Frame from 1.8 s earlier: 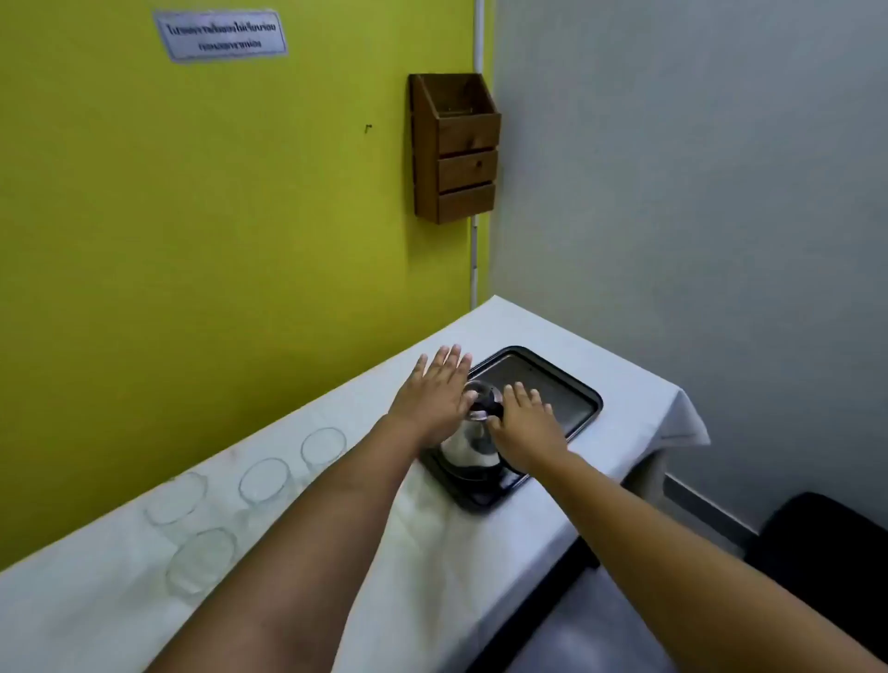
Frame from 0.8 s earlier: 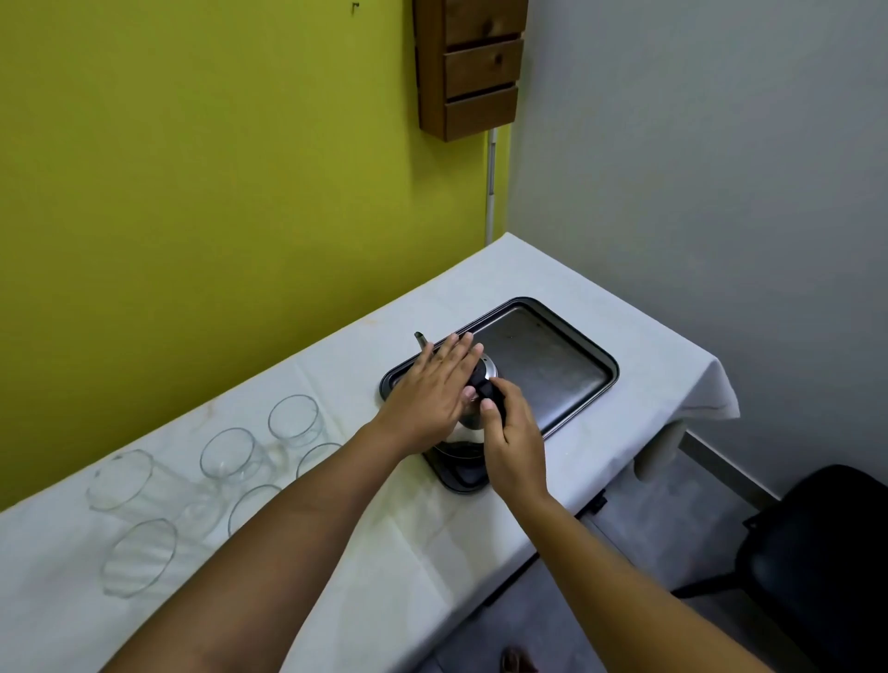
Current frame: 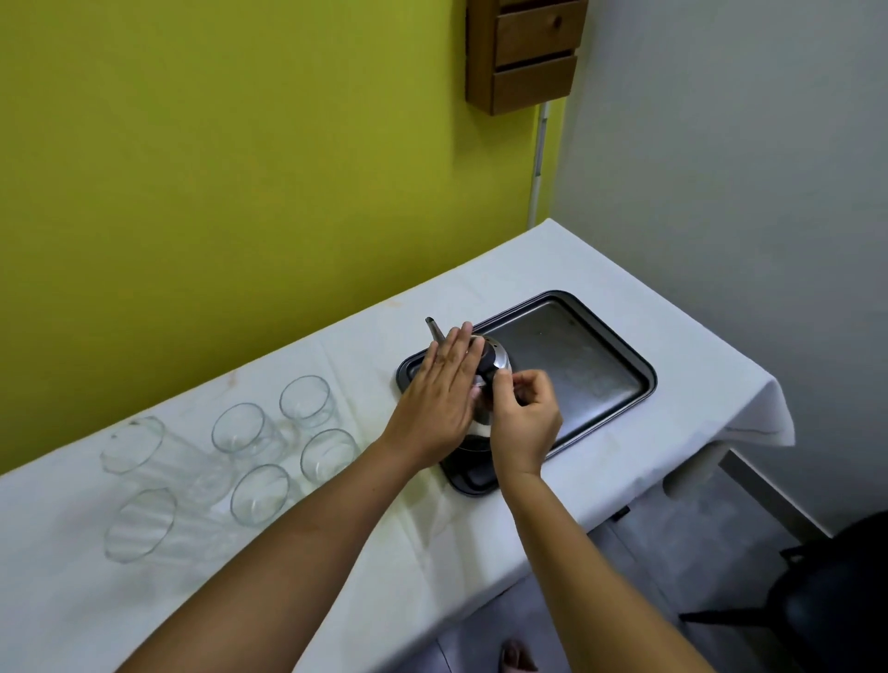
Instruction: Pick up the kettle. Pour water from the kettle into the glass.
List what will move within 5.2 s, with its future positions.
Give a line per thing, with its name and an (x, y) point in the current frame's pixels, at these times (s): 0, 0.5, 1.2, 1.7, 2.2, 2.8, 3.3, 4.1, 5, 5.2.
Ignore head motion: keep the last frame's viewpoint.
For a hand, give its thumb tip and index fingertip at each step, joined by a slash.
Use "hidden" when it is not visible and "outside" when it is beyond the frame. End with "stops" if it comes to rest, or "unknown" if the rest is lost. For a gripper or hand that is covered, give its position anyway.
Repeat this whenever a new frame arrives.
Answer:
steel kettle with black handle: (479, 397) (432, 370) (267, 396) (265, 395) (273, 393) (277, 390) (272, 385) (274, 378) stops
left hand: (476, 381)/(474, 335) (425, 354)/(408, 302) (225, 383)/(178, 331) (213, 393)/(148, 352) (203, 389)/(147, 354) (209, 388)/(150, 361) (193, 381)/(134, 359) (187, 377)/(130, 359) (179, 372)/(126, 356) (177, 370)/(125, 355)
right hand: (504, 373)/(502, 391) (454, 333)/(455, 348) (252, 342)/(263, 356) (217, 342)/(229, 353) (204, 338)/(218, 351) (197, 338)/(216, 348) (179, 332)/(204, 341) (163, 324)/(190, 333) (158, 320)/(188, 327) (157, 320)/(185, 327)

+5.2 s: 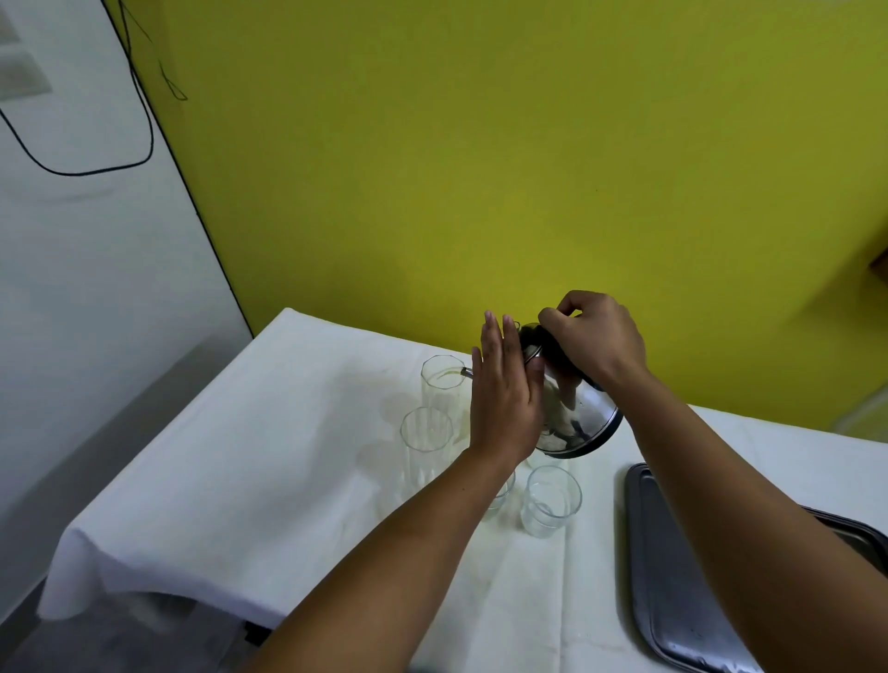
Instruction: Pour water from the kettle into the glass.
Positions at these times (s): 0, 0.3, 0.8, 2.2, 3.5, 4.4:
steel kettle with black handle: (563, 395) (565, 392) (565, 387) (574, 401) (654, 454) (645, 449)
left hand: (536, 355)/(505, 320) (537, 353)/(505, 319) (533, 349)/(504, 315) (572, 365)/(554, 320) (638, 407)/(602, 363) (625, 404)/(590, 364)
right hand: (548, 314)/(556, 329) (547, 313)/(556, 330) (545, 307)/(553, 322) (603, 339)/(598, 353) (651, 366)/(658, 385) (639, 362)/(644, 380)

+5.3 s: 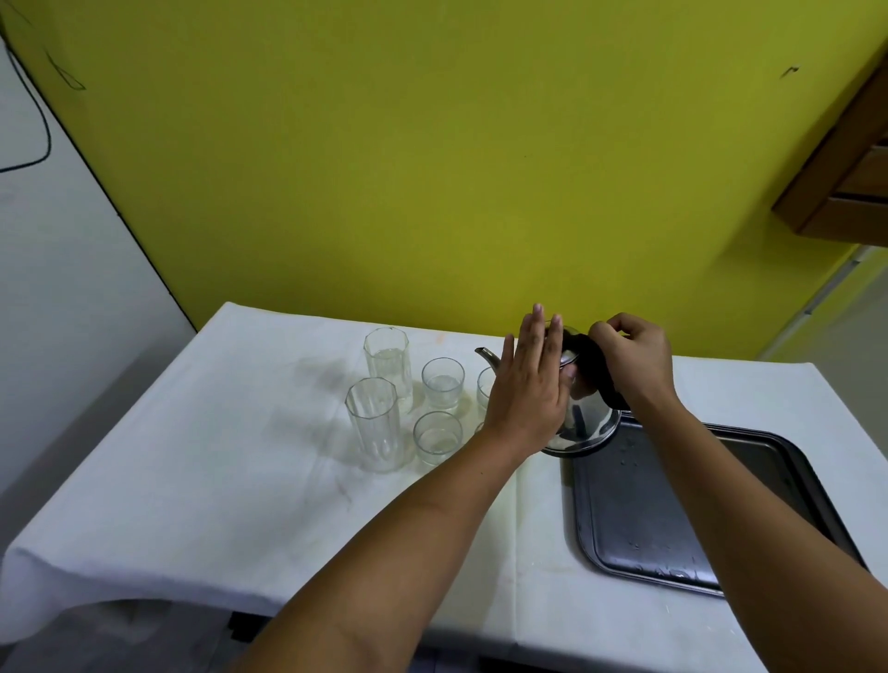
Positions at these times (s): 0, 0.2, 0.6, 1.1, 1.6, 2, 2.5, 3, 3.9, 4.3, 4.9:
steel kettle with black handle: (574, 394) (584, 397) (606, 409) (609, 414) (611, 412) (614, 413) (612, 419) (609, 403) (491, 406) (485, 409) (491, 391)
left hand: (569, 360)/(552, 322) (579, 361)/(560, 323) (589, 367)/(564, 334) (588, 371)/(564, 340) (590, 371)/(567, 341) (593, 371)/(571, 340) (604, 382)/(588, 344) (615, 371)/(599, 326) (465, 368)/(440, 329) (444, 375)/(414, 337) (442, 364)/(406, 329)
right hand: (597, 332)/(597, 348) (604, 333)/(606, 351) (604, 334)/(610, 352) (602, 339)/(608, 357) (607, 338)/(613, 357) (609, 340)/(616, 357) (629, 353)/(626, 367) (649, 350)/(648, 364) (486, 322)/(495, 339) (460, 322)/(472, 340) (449, 308)/(463, 325)

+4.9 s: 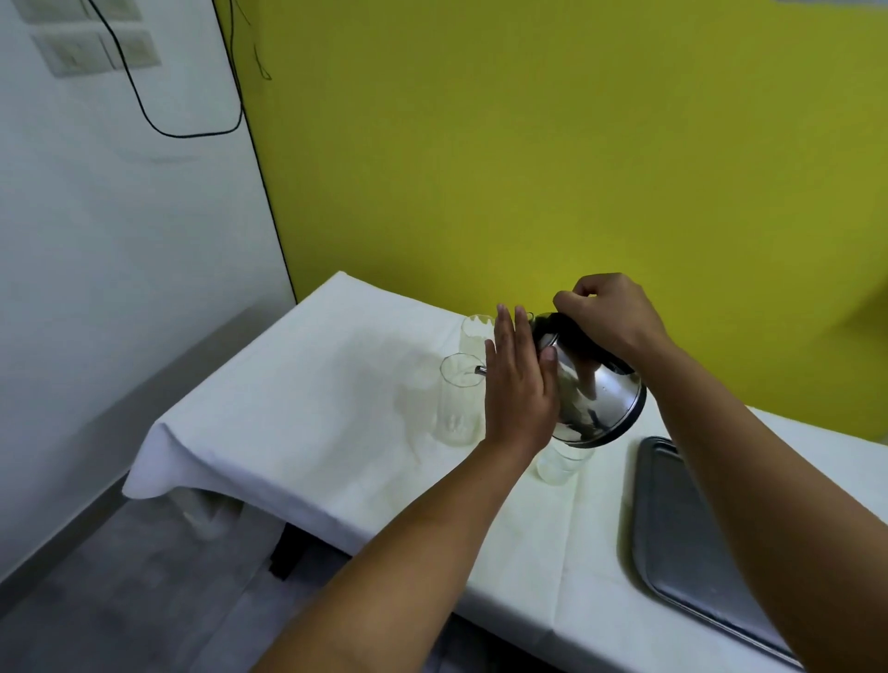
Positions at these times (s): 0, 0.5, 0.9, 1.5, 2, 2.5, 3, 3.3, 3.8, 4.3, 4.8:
steel kettle with black handle: (584, 382) (581, 379) (583, 383) (587, 377) (585, 372) (581, 368) (577, 364) (579, 363) (580, 360) (584, 365) (586, 381)
left hand: (547, 345)/(516, 311) (543, 343)/(513, 308) (546, 350)/(516, 314) (545, 344)/(513, 310) (540, 344)/(510, 308) (535, 344)/(500, 307) (531, 343)/(497, 307) (531, 343)/(499, 309) (534, 341)/(499, 307) (539, 344)/(508, 309) (558, 350)/(533, 314)
right hand: (561, 299)/(569, 318) (559, 299)/(568, 316) (560, 304)/(570, 322) (555, 291)/(567, 310) (550, 288)/(562, 305) (543, 285)/(556, 301) (535, 283)/(549, 296) (536, 283)/(552, 297) (534, 280)/(549, 293) (546, 284)/(560, 299) (588, 303)/(594, 325)

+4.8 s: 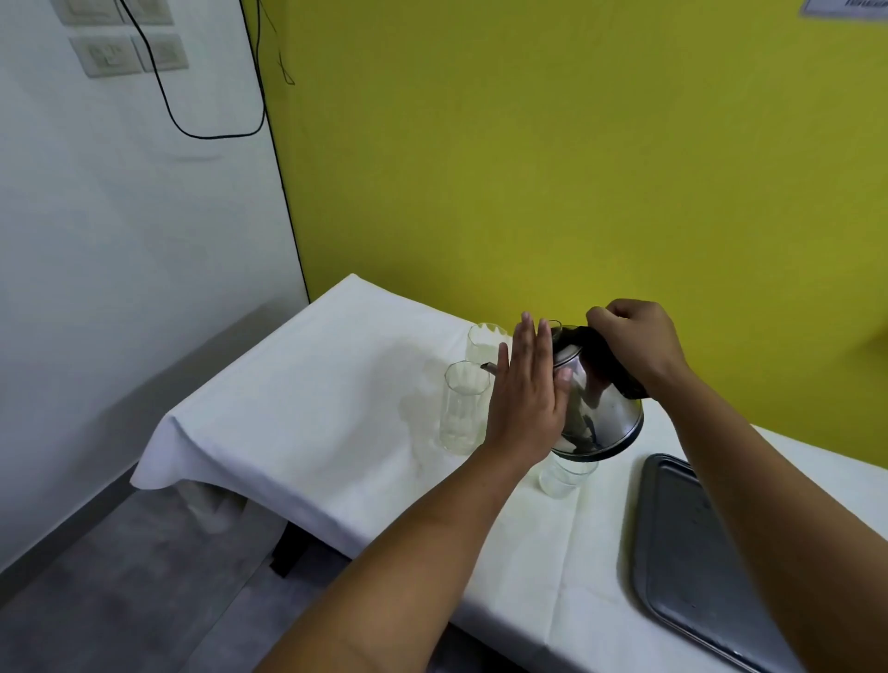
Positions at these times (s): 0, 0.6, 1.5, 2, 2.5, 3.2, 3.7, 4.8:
steel kettle with black handle: (590, 395) (624, 408) (655, 434) (654, 440) (651, 441) (651, 446) (656, 447) (709, 482)
left hand: (562, 363)/(539, 325) (598, 370)/(572, 330) (613, 408)/(579, 370) (610, 415)/(579, 376) (608, 418)/(577, 378) (608, 421)/(578, 379) (623, 416)/(596, 373) (658, 454)/(626, 411)
right hand: (595, 317)/(600, 339) (630, 325)/(637, 347) (625, 350)/(636, 369) (621, 356)/(632, 372) (616, 357)/(630, 373) (621, 359)/(634, 377) (655, 362)/(665, 386) (674, 385)/(697, 411)

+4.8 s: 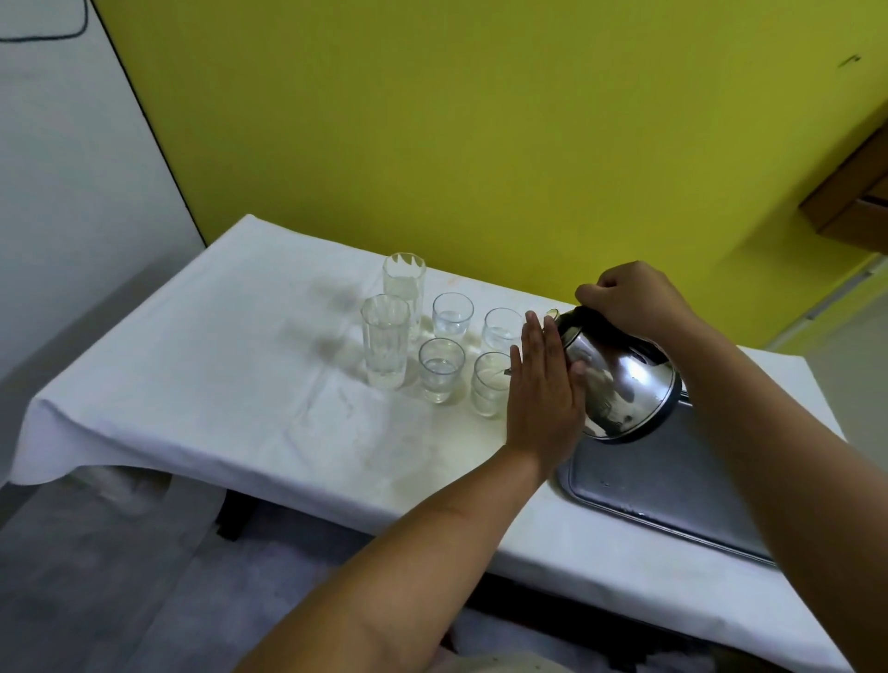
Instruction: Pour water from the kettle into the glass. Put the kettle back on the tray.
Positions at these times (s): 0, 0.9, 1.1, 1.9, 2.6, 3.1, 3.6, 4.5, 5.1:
steel kettle with black handle: (615, 376) (615, 369) (612, 368) (602, 359) (600, 351) (595, 350) (589, 348) (613, 403) (648, 426)
left hand: (571, 358)/(541, 322) (575, 355)/(544, 323) (574, 355)/(542, 323) (566, 353)/(532, 315) (561, 351)/(525, 312) (556, 351)/(518, 313) (552, 349)/(514, 311) (589, 380)/(582, 332) (628, 411)/(658, 373)
right hand: (583, 292)/(604, 314) (570, 287)/(594, 303) (566, 286)/(590, 302) (550, 282)/(581, 293) (536, 279)/(570, 288) (531, 281)/(565, 288) (527, 278)/(558, 286) (639, 330)/(637, 354) (712, 416)/(694, 429)

